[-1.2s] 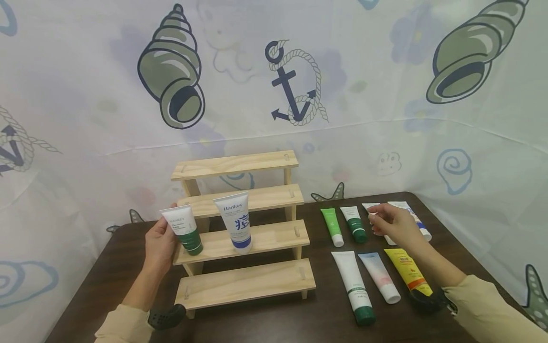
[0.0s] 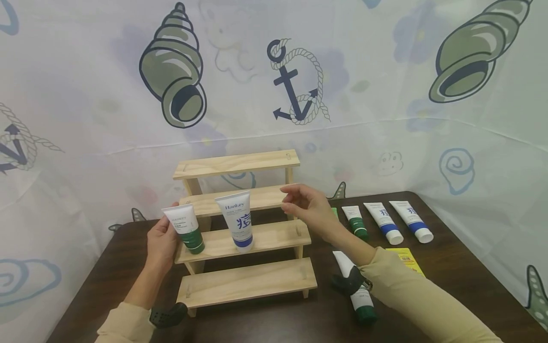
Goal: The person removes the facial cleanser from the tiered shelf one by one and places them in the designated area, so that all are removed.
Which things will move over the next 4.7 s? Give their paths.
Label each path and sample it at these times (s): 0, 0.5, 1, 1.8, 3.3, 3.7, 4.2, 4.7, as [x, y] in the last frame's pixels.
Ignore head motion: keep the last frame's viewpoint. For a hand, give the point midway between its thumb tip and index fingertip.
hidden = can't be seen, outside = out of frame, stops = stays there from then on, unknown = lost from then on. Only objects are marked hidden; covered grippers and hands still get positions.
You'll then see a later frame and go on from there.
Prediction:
large white Hankey tube with blue band: [238, 221] [238, 221] [238, 221] [238, 221] [254, 218] [270, 213] [302, 210] [338, 207]
right hand: [275, 199] [253, 200] [241, 201] [234, 207] [250, 205] [268, 200] [301, 196] [338, 191]

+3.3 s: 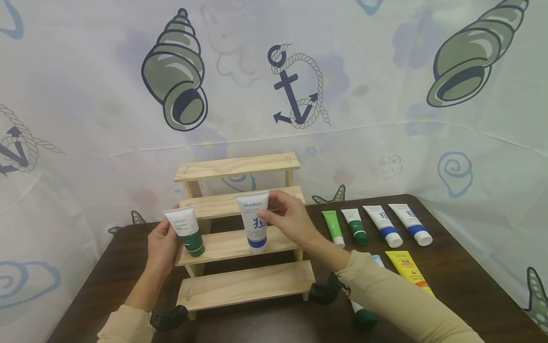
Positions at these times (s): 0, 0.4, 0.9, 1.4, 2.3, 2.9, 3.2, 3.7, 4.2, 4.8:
large white Hankey tube with blue band: [254, 220] [271, 216] [303, 213] [339, 209] [404, 216] [428, 231] [434, 239] [446, 258] [447, 275] [446, 278]
right hand: [251, 207] [269, 202] [302, 198] [338, 193] [401, 200] [421, 211] [424, 217] [432, 234] [432, 249] [431, 253]

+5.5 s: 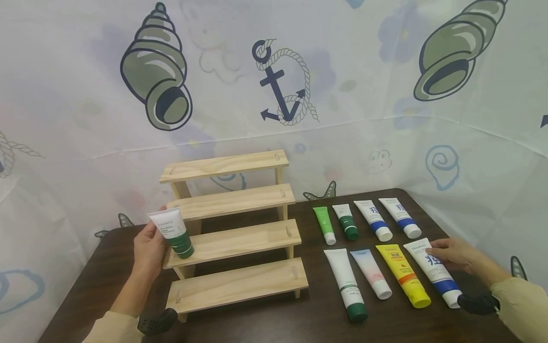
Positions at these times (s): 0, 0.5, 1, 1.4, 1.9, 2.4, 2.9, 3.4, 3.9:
right hand: [419, 249] [420, 250] [428, 243] [422, 219] [376, 193] [329, 187] [293, 188] [266, 191] [243, 193]

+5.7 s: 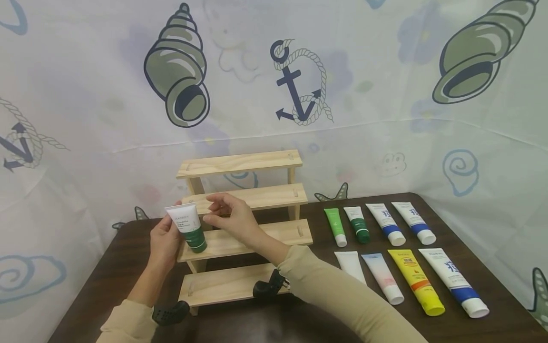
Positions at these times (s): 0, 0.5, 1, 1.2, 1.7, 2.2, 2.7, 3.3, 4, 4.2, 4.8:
half white, half dark green tube: [189, 229] [189, 229] [188, 228] [188, 228] [188, 227] [191, 228] [199, 226] [231, 216] [290, 204] [309, 203] [371, 202]
right hand: [199, 209] [190, 213] [186, 213] [186, 214] [184, 218] [187, 217] [196, 214] [228, 205] [288, 194] [307, 193] [371, 193]

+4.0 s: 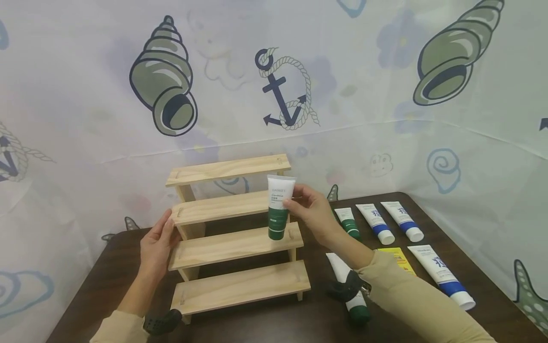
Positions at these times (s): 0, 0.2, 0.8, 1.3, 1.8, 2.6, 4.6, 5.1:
half white, half dark green tube: [279, 207] [298, 205] [359, 201] [402, 206] [434, 216] [458, 250] [465, 264] [465, 264]
right hand: [277, 197] [296, 195] [358, 193] [397, 196] [423, 203] [447, 232] [449, 232] [414, 208]

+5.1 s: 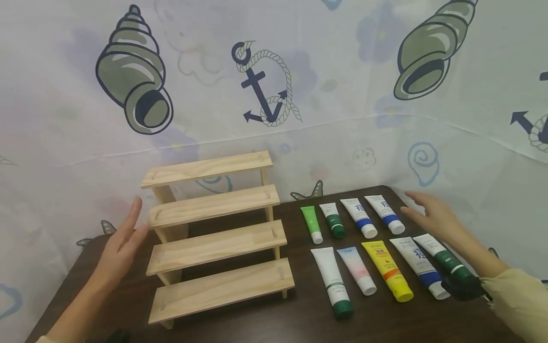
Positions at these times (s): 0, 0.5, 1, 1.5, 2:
left hand: [137, 212] [194, 257] [230, 299] unknown
right hand: [394, 202] [343, 227] [320, 284] [317, 332] unknown

